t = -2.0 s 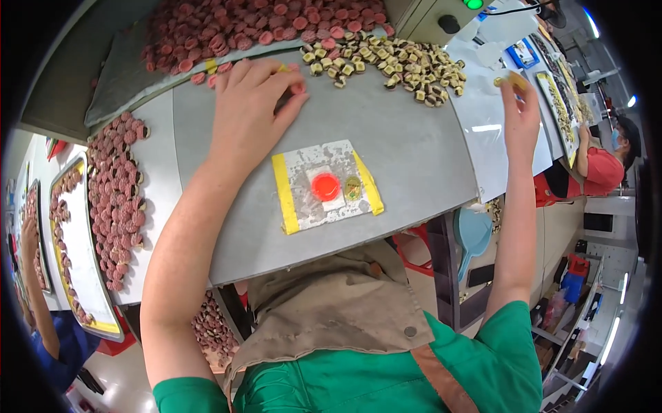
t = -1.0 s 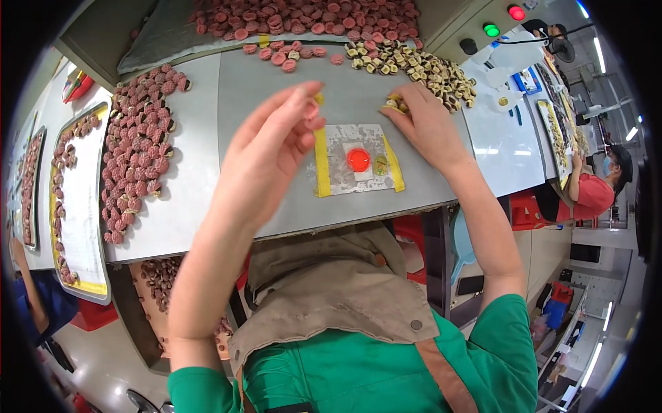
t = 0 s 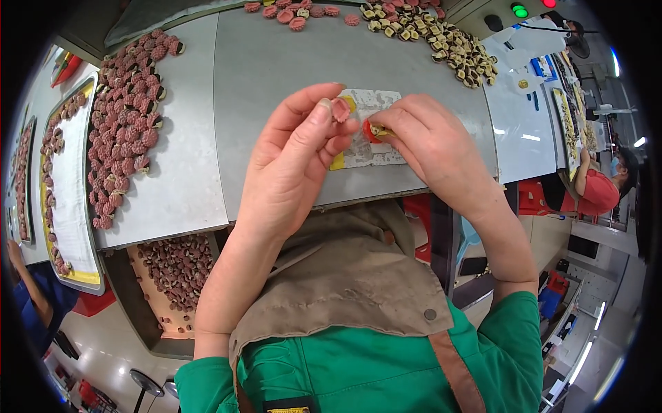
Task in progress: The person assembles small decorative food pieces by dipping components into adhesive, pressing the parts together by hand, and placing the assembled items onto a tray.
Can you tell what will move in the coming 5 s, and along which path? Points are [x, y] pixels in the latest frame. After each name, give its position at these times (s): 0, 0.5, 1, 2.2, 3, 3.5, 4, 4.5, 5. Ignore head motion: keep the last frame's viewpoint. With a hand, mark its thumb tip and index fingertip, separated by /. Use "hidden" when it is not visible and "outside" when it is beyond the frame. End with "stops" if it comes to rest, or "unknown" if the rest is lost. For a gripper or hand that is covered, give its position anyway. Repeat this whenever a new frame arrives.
pink textured cap: [339, 109] [362, 116] [376, 132] hidden [63, 204] stops
cream and brown cube piece: [376, 130] [378, 117] [385, 133] hidden hidden hidden hidden hidden hidden
pink textured cap: hidden hidden hidden hidden [322, 107] [328, 116] [310, 108] [335, 121] [362, 128]
cream and brown cube piece: hidden hidden hidden hidden [417, 89] [409, 87] [411, 92] [376, 131] [389, 125]
left hand: [313, 109]/[333, 84] [344, 118]/[354, 103] [364, 130]/[351, 95] [74, 158]/[63, 146] [331, 114]/[331, 83] [324, 124]/[330, 99] [284, 108]/[305, 87] [322, 125]/[330, 99] [347, 127]/[355, 115]
right hand: [391, 138]/[384, 121] [390, 129]/[388, 104] [371, 142]/[380, 101] [410, 37]/[412, 25] [427, 100]/[425, 84] [419, 96]/[415, 81] [423, 99]/[417, 84] [394, 136]/[384, 119] [395, 137]/[386, 116]

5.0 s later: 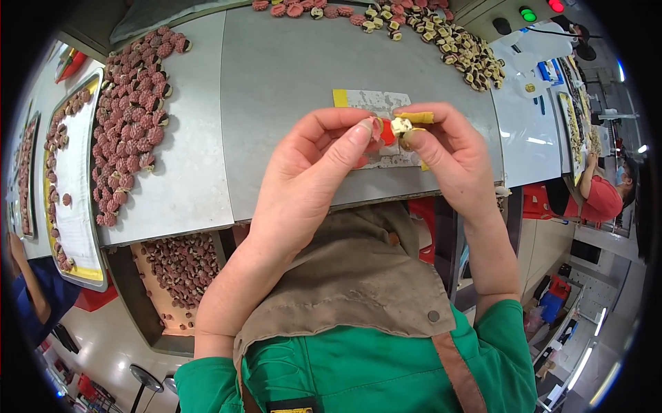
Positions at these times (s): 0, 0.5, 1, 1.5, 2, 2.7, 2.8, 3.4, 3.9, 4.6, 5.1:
pink textured cap: [374, 128] [392, 146] [387, 148] [171, 175] [69, 209] stops
cream and brown cube piece: [400, 126] [402, 147] [396, 149] hidden hidden hidden hidden hidden hidden hidden hidden
pink textured cap: hidden hidden hidden hidden hidden [361, 110] [368, 114] [358, 118] [381, 125] [389, 141] [399, 145]
cream and brown cube piece: hidden hidden hidden [406, 29] [420, 87] [433, 98] [430, 100] [387, 129] [390, 127] [395, 143] [401, 149]
left hand: [359, 127]/[367, 115] [390, 147]/[368, 106] [401, 156]/[375, 108] [62, 198]/[60, 196] [303, 13]/outside [348, 104]/[357, 80] [351, 108]/[361, 86] [340, 118]/[354, 95] [378, 134]/[378, 116] [401, 151]/[379, 102] [414, 153]/[387, 103]
right hand: [407, 138]/[398, 117] [391, 155]/[404, 117] [380, 153]/[390, 135] [413, 42]/[412, 23] [431, 97]/[435, 84] [444, 108]/[439, 91] [441, 110]/[436, 94] [404, 139]/[399, 124] [395, 144]/[395, 118] [388, 145]/[397, 131] [391, 151]/[406, 132]

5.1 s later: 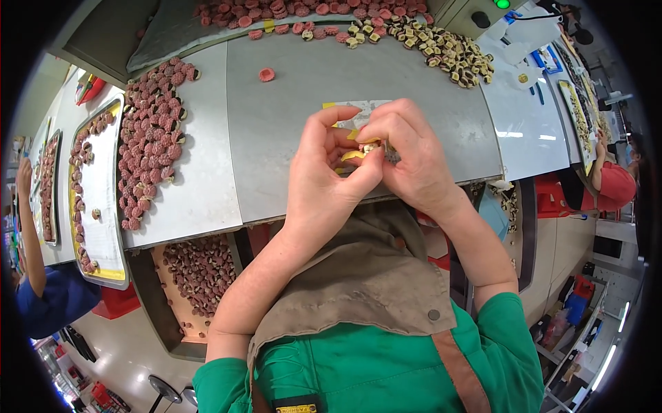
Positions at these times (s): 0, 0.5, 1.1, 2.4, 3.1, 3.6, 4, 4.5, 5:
pink textured cap: [267, 74] [267, 74] hidden [336, 118] [357, 123] [360, 136] [368, 140] hidden hidden
cream and brown cube piece: hidden [435, 55] [420, 95] [373, 127] [368, 126] [359, 133] [368, 139] hidden hidden
left hand: [380, 151]/[354, 112] [92, 201]/[87, 199] [299, 89]/[299, 81] [311, 119]/[326, 100] [336, 124]/[344, 111] [347, 133]/[338, 108] [367, 147]/[342, 102] [91, 192]/[94, 186] [247, 67]/[245, 46]
right hand: [364, 153]/[369, 134] [441, 65]/[439, 53] [428, 103]/[422, 92] [391, 130]/[381, 116] [380, 126]/[367, 114] [354, 143]/[357, 113] [357, 143]/[359, 125] [399, 84]/[396, 63] [389, 60]/[392, 47]

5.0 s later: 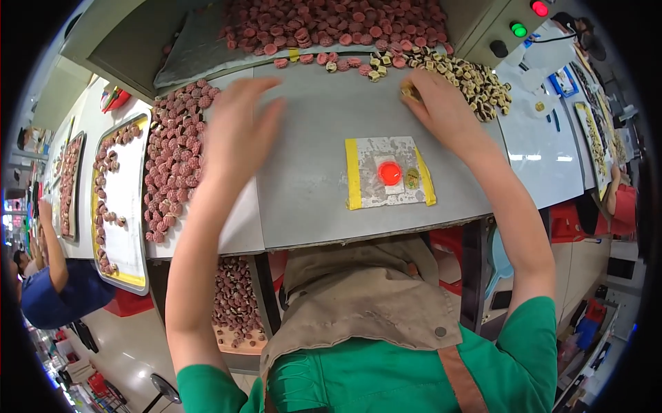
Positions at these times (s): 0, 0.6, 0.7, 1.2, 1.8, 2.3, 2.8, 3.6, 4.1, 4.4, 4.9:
pink textured cap: hidden [321, 118] [327, 138] [348, 164] [341, 166] [357, 180] hidden hidden hidden hidden hidden
cream and brown cube piece: [407, 93] [421, 133] [421, 133] [411, 137] [383, 174] [389, 173] hidden hidden hidden hidden hidden
cream and brown cube piece: [331, 66] [307, 122] [307, 123] stops
left hand: [270, 103]/[268, 82] [328, 130]/[326, 108] [326, 145]/[328, 125] [330, 169]/[347, 144] [327, 172]/[338, 150] [341, 177]/[354, 163] [350, 172]/[353, 163] [404, 176]/[383, 139] [434, 331]/[415, 265] [456, 369]/[450, 306] [300, 245]/[296, 219]
right hand: [407, 97]/[411, 84] [429, 148]/[422, 122] [430, 146]/[423, 122] [418, 146]/[409, 132] [397, 180]/[383, 167] [397, 179]/[388, 168] [380, 170]/[374, 155] [397, 177]/[392, 158] [426, 295]/[437, 288] [450, 313]/[460, 307] [455, 243]/[449, 230]

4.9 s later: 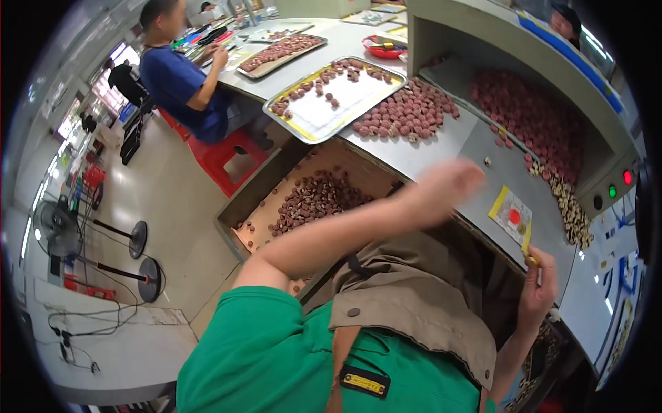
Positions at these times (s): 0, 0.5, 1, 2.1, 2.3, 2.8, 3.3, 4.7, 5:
pink textured cap: hidden hidden hidden [502, 181] [504, 182] [504, 181] [508, 188] [514, 195] [516, 196]
cream and brown cube piece: hidden hidden [533, 168] [538, 205] [535, 206] [532, 205] [516, 212] [517, 197] [520, 196]
left hand: [471, 180]/[472, 173] [339, 86]/[336, 78] [498, 141]/[499, 134] [495, 169]/[505, 174] [497, 171]/[507, 176] [499, 175]/[507, 175] [503, 182]/[508, 181] [511, 192]/[515, 195] [510, 196]/[513, 193]
right hand: [532, 262]/[533, 251] [561, 262]/[560, 256] [532, 173]/[534, 162] [540, 213]/[540, 202] [538, 211]/[538, 201] [533, 212]/[535, 204] [520, 218]/[521, 208] [515, 204]/[523, 196] [519, 202]/[527, 195]

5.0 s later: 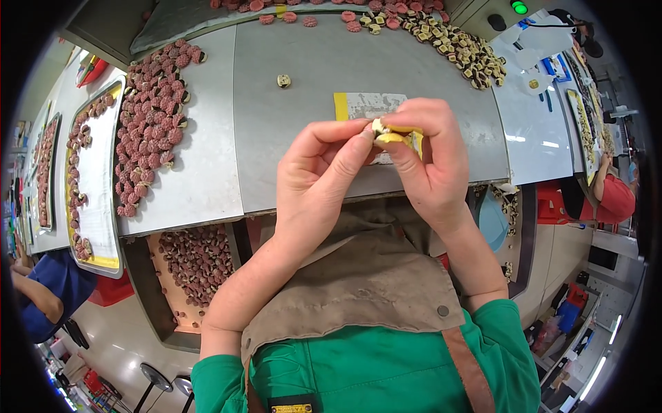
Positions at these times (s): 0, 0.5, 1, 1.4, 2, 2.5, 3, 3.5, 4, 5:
cream and brown cube piece: [379, 127] [380, 138] [381, 143] [347, 129] hidden hidden hidden hidden hidden hidden
pink textured cap: hidden hidden hidden hidden hidden hidden [281, 68] [350, 122] [349, 121] [383, 146]
cream and brown cube piece: hidden hidden hidden hidden [372, 22] [437, 102] [431, 97] [408, 113] [387, 127] [391, 146]
left hand: [360, 143]/[363, 125] [357, 143]/[359, 119] [384, 151]/[361, 107] [344, 136]/[339, 109] [104, 163]/[95, 151] [317, 27]/[311, 15] [272, 63]/[283, 53] [327, 116]/[350, 101] [330, 121]/[345, 99] [377, 143]/[362, 107]
right hand: [383, 143]/[392, 119] [375, 155]/[385, 122] [374, 147]/[373, 129] [370, 147]/[368, 121] [377, 33]/[380, 21] [444, 110]/[440, 99] [442, 108]/[437, 90] [424, 118]/[419, 103] [402, 129]/[394, 118] [378, 156]/[380, 125]

